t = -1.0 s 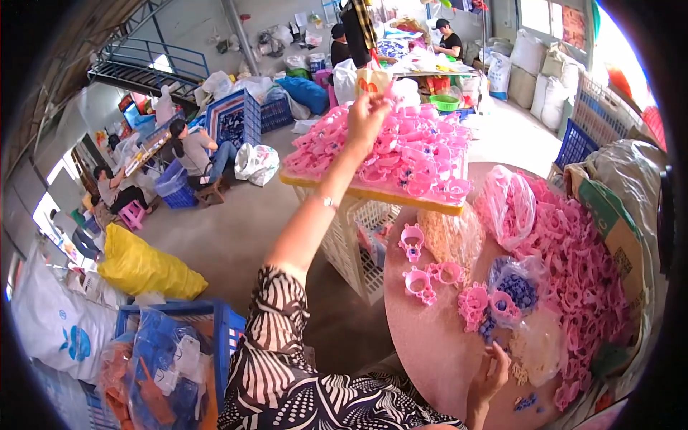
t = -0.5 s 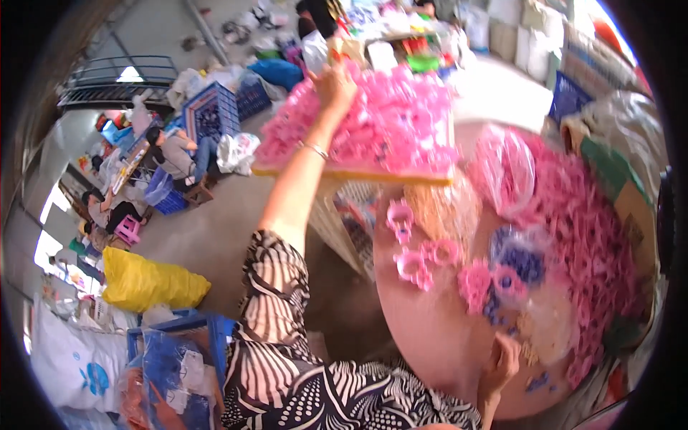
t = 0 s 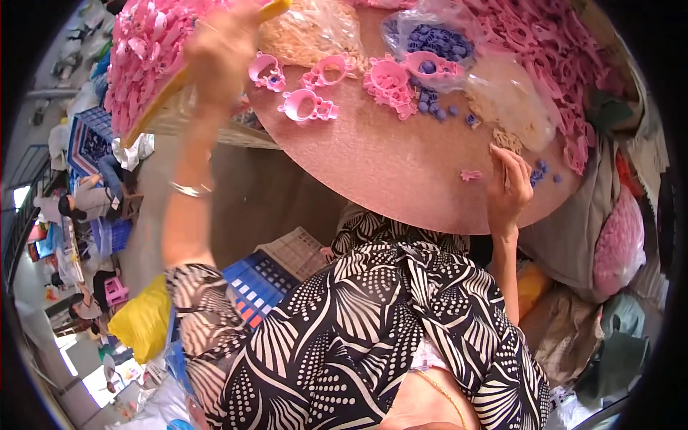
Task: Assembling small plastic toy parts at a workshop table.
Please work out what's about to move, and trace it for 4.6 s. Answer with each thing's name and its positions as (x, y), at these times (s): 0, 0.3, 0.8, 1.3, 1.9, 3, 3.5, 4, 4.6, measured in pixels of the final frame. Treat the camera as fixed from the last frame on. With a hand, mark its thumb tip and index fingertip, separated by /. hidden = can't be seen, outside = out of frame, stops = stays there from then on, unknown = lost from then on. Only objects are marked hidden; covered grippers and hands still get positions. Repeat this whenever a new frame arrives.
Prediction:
pink ring-shaped toy shell: (306, 105) (306, 105) (337, 134) (346, 133) (374, 141) (385, 143) (380, 145) (382, 147) (365, 140)
small blue plastic piece: hidden hidden hidden (412, 115) (368, 166) (374, 164) (369, 166) hidden hidden
left hand: (254, 70)/(255, 47) (324, 132)/(303, 107) (356, 171)/(341, 158) (353, 158)/(328, 152) (372, 173)/(350, 158) (382, 178)/(362, 171) (386, 177)/(361, 167) (375, 177)/(367, 156) (344, 166)/(345, 152)
right hand: (493, 154)/(493, 145) (499, 168)/(499, 160) (428, 120)/(431, 106) (411, 126)/(407, 114) (372, 173)/(374, 158) (382, 171)/(391, 165) (411, 136)/(426, 112) (397, 137)/(400, 137) (417, 104)/(418, 97)

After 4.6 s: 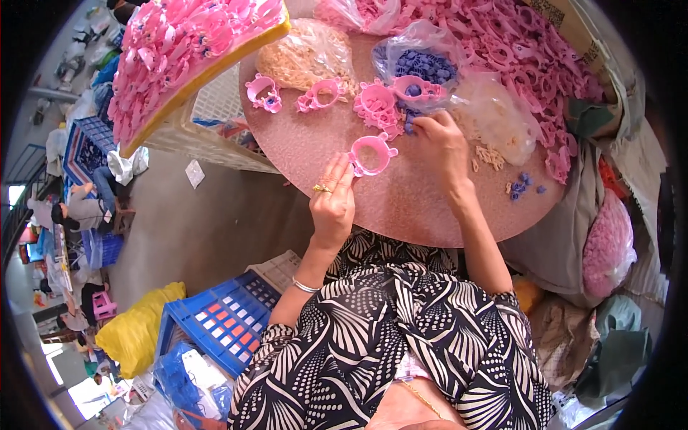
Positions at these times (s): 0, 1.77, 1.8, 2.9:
pink ring-shaped toy shell: (369, 157) (385, 163) (385, 163) (375, 168)
left hand: (348, 179)/(351, 166) (380, 204)/(377, 192) (381, 205)/(377, 192) (373, 204)/(371, 191)
right hand: (417, 128)/(418, 122) (382, 181)/(384, 171) (382, 182)/(384, 171) (463, 161)/(465, 153)

